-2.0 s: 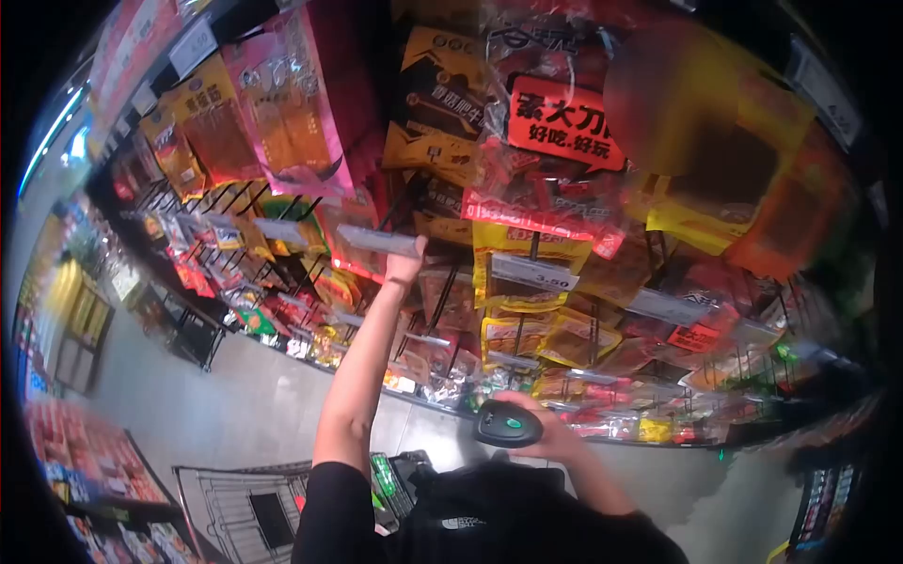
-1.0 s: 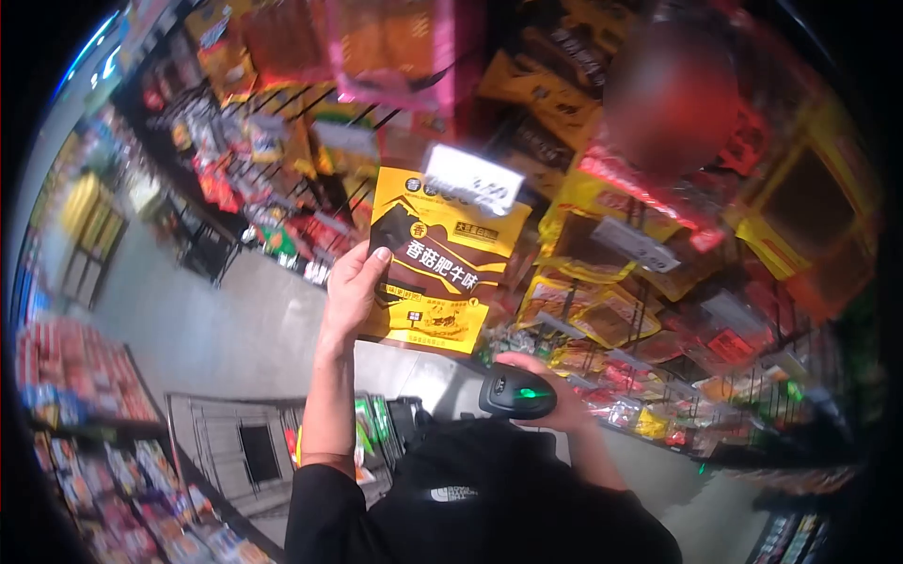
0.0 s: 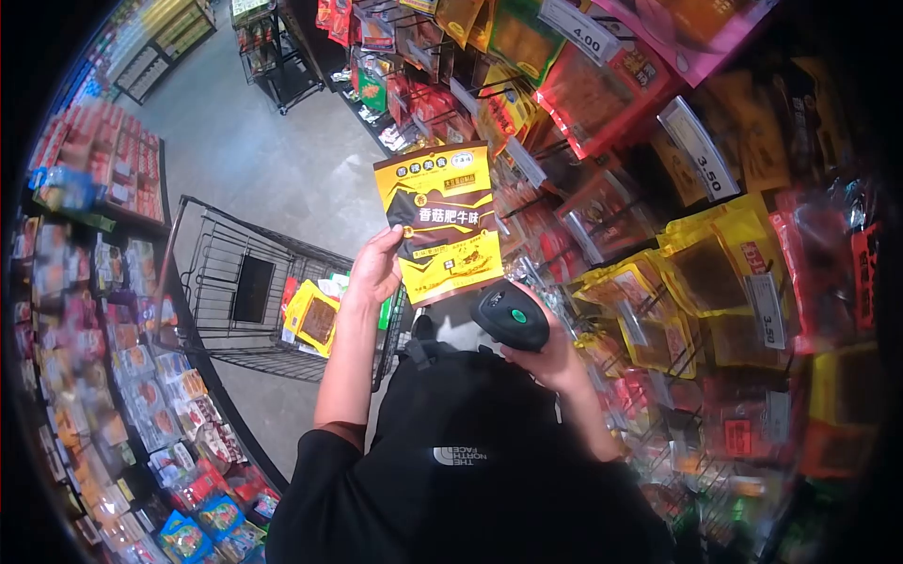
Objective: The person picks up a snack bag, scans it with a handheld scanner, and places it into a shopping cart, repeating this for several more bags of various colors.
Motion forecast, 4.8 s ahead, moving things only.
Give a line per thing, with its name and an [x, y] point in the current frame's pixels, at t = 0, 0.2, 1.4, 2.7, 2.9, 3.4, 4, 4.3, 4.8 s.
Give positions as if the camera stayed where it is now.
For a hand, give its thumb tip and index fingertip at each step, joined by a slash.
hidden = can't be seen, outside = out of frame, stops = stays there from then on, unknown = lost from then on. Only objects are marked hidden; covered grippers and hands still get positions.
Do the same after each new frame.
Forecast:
black handheld barcode scanner: [511, 316] [518, 313] [497, 326] [464, 352] [492, 329] [498, 270] [411, 251] [430, 258] [418, 249]
wire shopping cart: [282, 296] [282, 296] [282, 296] [282, 296] [282, 296] [282, 296] [282, 296] [282, 296] [269, 280]
yellow and brown snack bag: [439, 223] [444, 222] [382, 248] [354, 260] [356, 264] [369, 309] [267, 303] [277, 313] [281, 258]
left hand: [397, 224]/[415, 220] [402, 224]/[418, 219] [413, 232]/[432, 254] [393, 229]/[411, 243] [397, 236]/[422, 257] [441, 295]/[464, 291] [309, 314]/[303, 301] [295, 328]/[288, 333] [394, 300]/[382, 289]
right hand: [502, 353]/[508, 291] [506, 350]/[515, 291] [490, 362]/[498, 290] [473, 385]/[469, 318] [488, 363]/[488, 296] [492, 298]/[480, 270] [408, 276]/[405, 262] [424, 280]/[424, 266] [411, 274]/[416, 263]

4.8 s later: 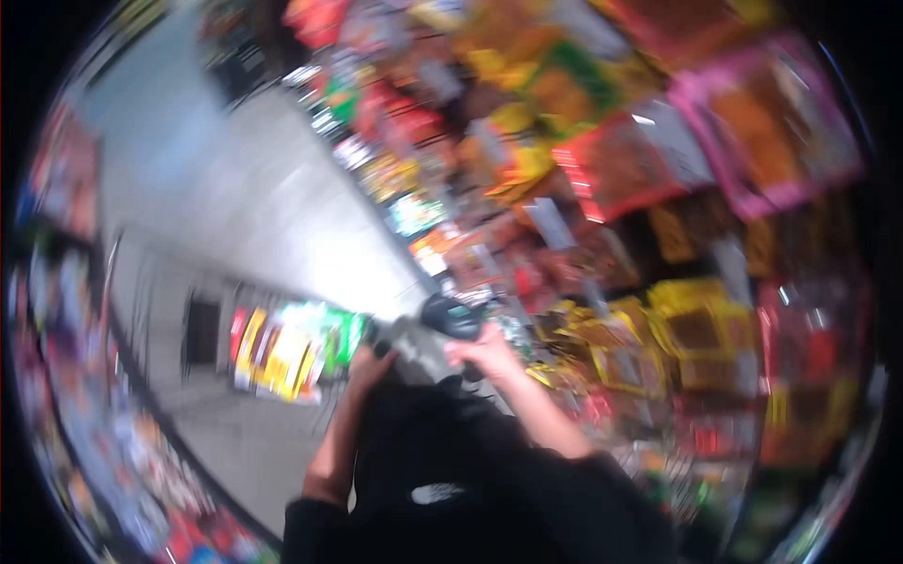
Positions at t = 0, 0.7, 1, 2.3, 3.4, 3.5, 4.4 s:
black handheld barcode scanner: [451, 319] [467, 322] [485, 307] [543, 339] [570, 352] [567, 341] [472, 263]
wire shopping cart: [247, 338] [237, 309] [245, 299] [227, 245] stops
red snack bag: [628, 162] [628, 162] [628, 162] [621, 171] [528, 186] [488, 167] [280, 190]
left hand: [387, 350]/[368, 335] [362, 306]/[351, 284] [372, 298]/[361, 276] [616, 151]/[604, 115] [475, 141]/[479, 139] [429, 146]/[436, 145] [308, 172]/[313, 185]
right hand: [448, 348]/[448, 333] [461, 353]/[458, 319] [480, 336]/[473, 306] [534, 367]/[537, 337] [564, 383]/[569, 329] [561, 374]/[561, 318] [468, 305]/[457, 243]

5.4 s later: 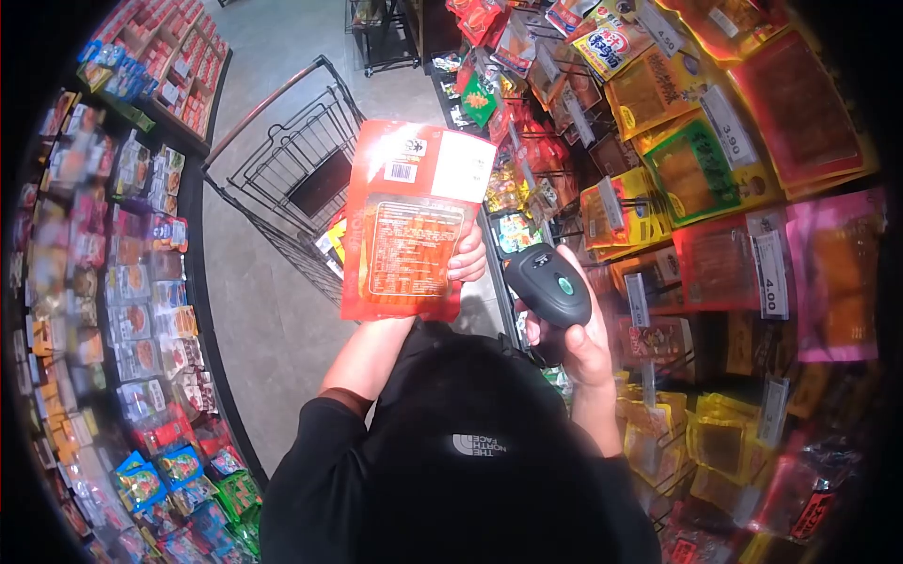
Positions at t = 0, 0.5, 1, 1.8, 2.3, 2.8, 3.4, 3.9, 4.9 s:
black handheld barcode scanner: [547, 288] [544, 295] [546, 298] [550, 266] [539, 230] [517, 192] [531, 219] [519, 221] [595, 330]
wire shopping cart: [322, 190] [322, 190] [322, 190] [322, 190] [322, 190] [322, 190] [322, 190] [347, 183] [352, 171]
red snack bag: [412, 221] [437, 239] [448, 243] [466, 310] [458, 257] [379, 234] [330, 208] [331, 178] [331, 178]
left hand: [454, 221]/[458, 251] [445, 236]/[468, 268] [466, 240]/[485, 268] [484, 265]/[502, 267] [456, 278]/[470, 277] [367, 250]/[369, 247] [358, 231]/[358, 234] [438, 295]/[438, 275] [440, 224]/[441, 221]
right hand: [576, 331]/[563, 249] [577, 345]/[559, 251] [580, 351]/[557, 253] [569, 302]/[522, 251] [552, 248]/[520, 228] [521, 208]/[505, 192] [522, 232]/[520, 223] [505, 241]/[512, 220] [574, 352]/[603, 315]

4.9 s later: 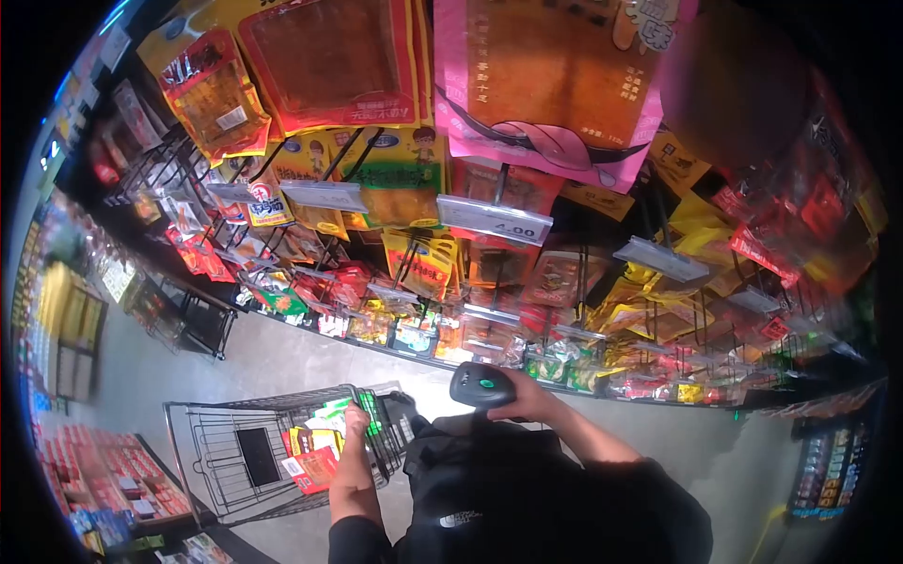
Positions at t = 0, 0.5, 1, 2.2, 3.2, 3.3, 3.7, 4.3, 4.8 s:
black handheld barcode scanner: [483, 386] [432, 381] [445, 385] [423, 402] [345, 441] [343, 441] [327, 397] [306, 383] [314, 362]
wire shopping cart: [285, 451] [228, 460] stops
green and yellow snack bag: [392, 183] [392, 183] [401, 181] [277, 352] [264, 442] [264, 442] [301, 425] [305, 417] [283, 460]
left hand: [363, 408]/[361, 406] [341, 374]/[340, 376] [389, 194]/[366, 179] [245, 355]/[251, 350] [257, 414]/[268, 416] [257, 415]/[268, 417] [279, 415]/[290, 407] [279, 446]/[294, 431] [284, 470]/[280, 471]
right hand: [488, 419]/[476, 368] [442, 415]/[422, 365] [441, 420]/[442, 361] [445, 443]/[399, 385] [367, 465]/[334, 413] [365, 465]/[333, 411] [344, 415]/[338, 400] [313, 385]/[314, 385] [317, 366]/[325, 366]

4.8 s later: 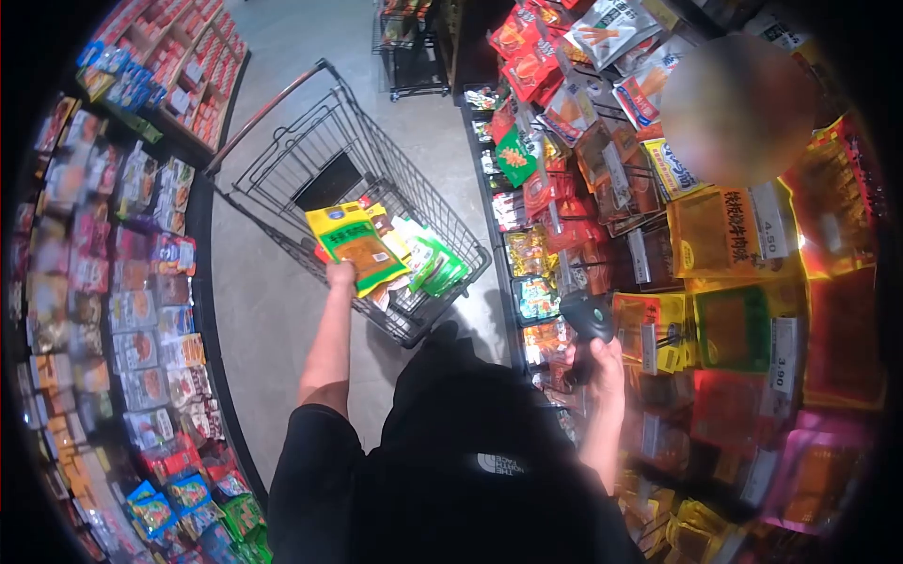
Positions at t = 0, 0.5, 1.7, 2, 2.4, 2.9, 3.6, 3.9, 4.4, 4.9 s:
black handheld barcode scanner: [586, 320] [561, 328] [562, 367] [550, 365] [549, 360] [561, 346] [591, 361] [616, 385] [611, 382] [633, 354]
yellow snack bag with clear window: [731, 230] [731, 230] [731, 230] [731, 230] [731, 230] [731, 230] [731, 230] [735, 241] [728, 244] [577, 232]
left hand: [351, 257]/[344, 251] [464, 199]/[482, 205] outside/[435, 558] [347, 511]/[351, 509] [332, 459]/[319, 458] [442, 217]/[435, 218] [683, 253]/[697, 209] [732, 283]/[748, 229] [702, 266]/[733, 238] [562, 235]/[572, 213]
right hand: [596, 340]/[577, 326] [565, 349]/[571, 318] [559, 395]/[559, 354] [550, 392]/[551, 348] [548, 388]/[547, 346] [558, 373]/[557, 335] [581, 387]/[583, 356] [604, 406]/[620, 372] [599, 410]/[603, 377] [631, 398]/[623, 346]

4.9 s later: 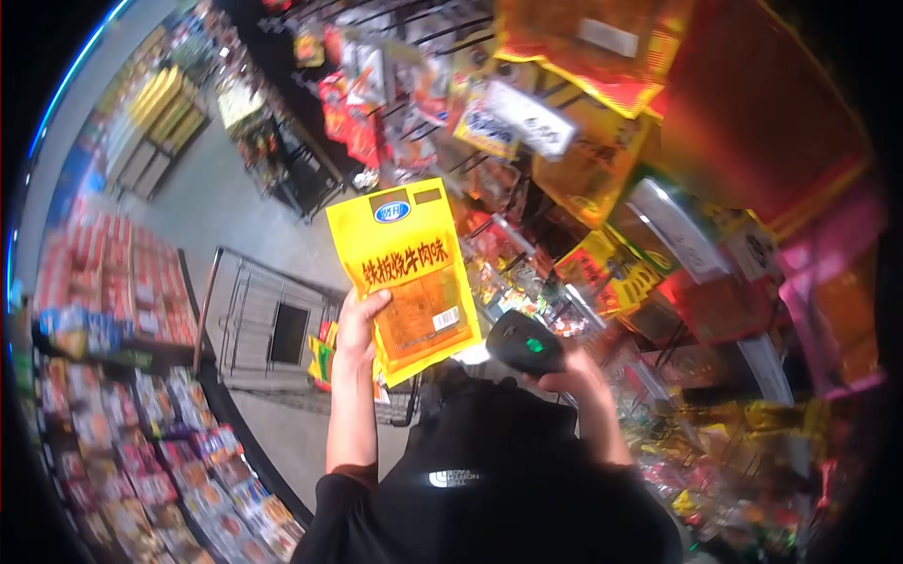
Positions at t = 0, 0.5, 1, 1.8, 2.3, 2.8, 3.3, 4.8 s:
black handheld barcode scanner: [525, 343] [479, 345] [485, 343] [478, 343] [434, 324] [406, 332] [392, 309] [459, 291]
wire shopping cart: [303, 338] [303, 338] [303, 338] [303, 338] [303, 338] [299, 327] [299, 321] [256, 271]
yellow snack bag with clear window: [406, 279] [379, 294] [390, 283] [331, 355] [302, 351] stops
left hand: [388, 295]/[394, 267] [350, 301]/[373, 284] [361, 292]/[380, 275] [314, 353]/[318, 343] [306, 374]/[300, 374] [427, 365]/[421, 353] [409, 349]/[405, 335] [468, 106]/[457, 101]
right hand: [540, 387]/[519, 338] [485, 379]/[484, 320] [490, 378]/[489, 317] [491, 378]/[478, 318] [435, 345]/[440, 302] [420, 360]/[406, 303] [398, 338]/[397, 282] [444, 314]/[470, 267]

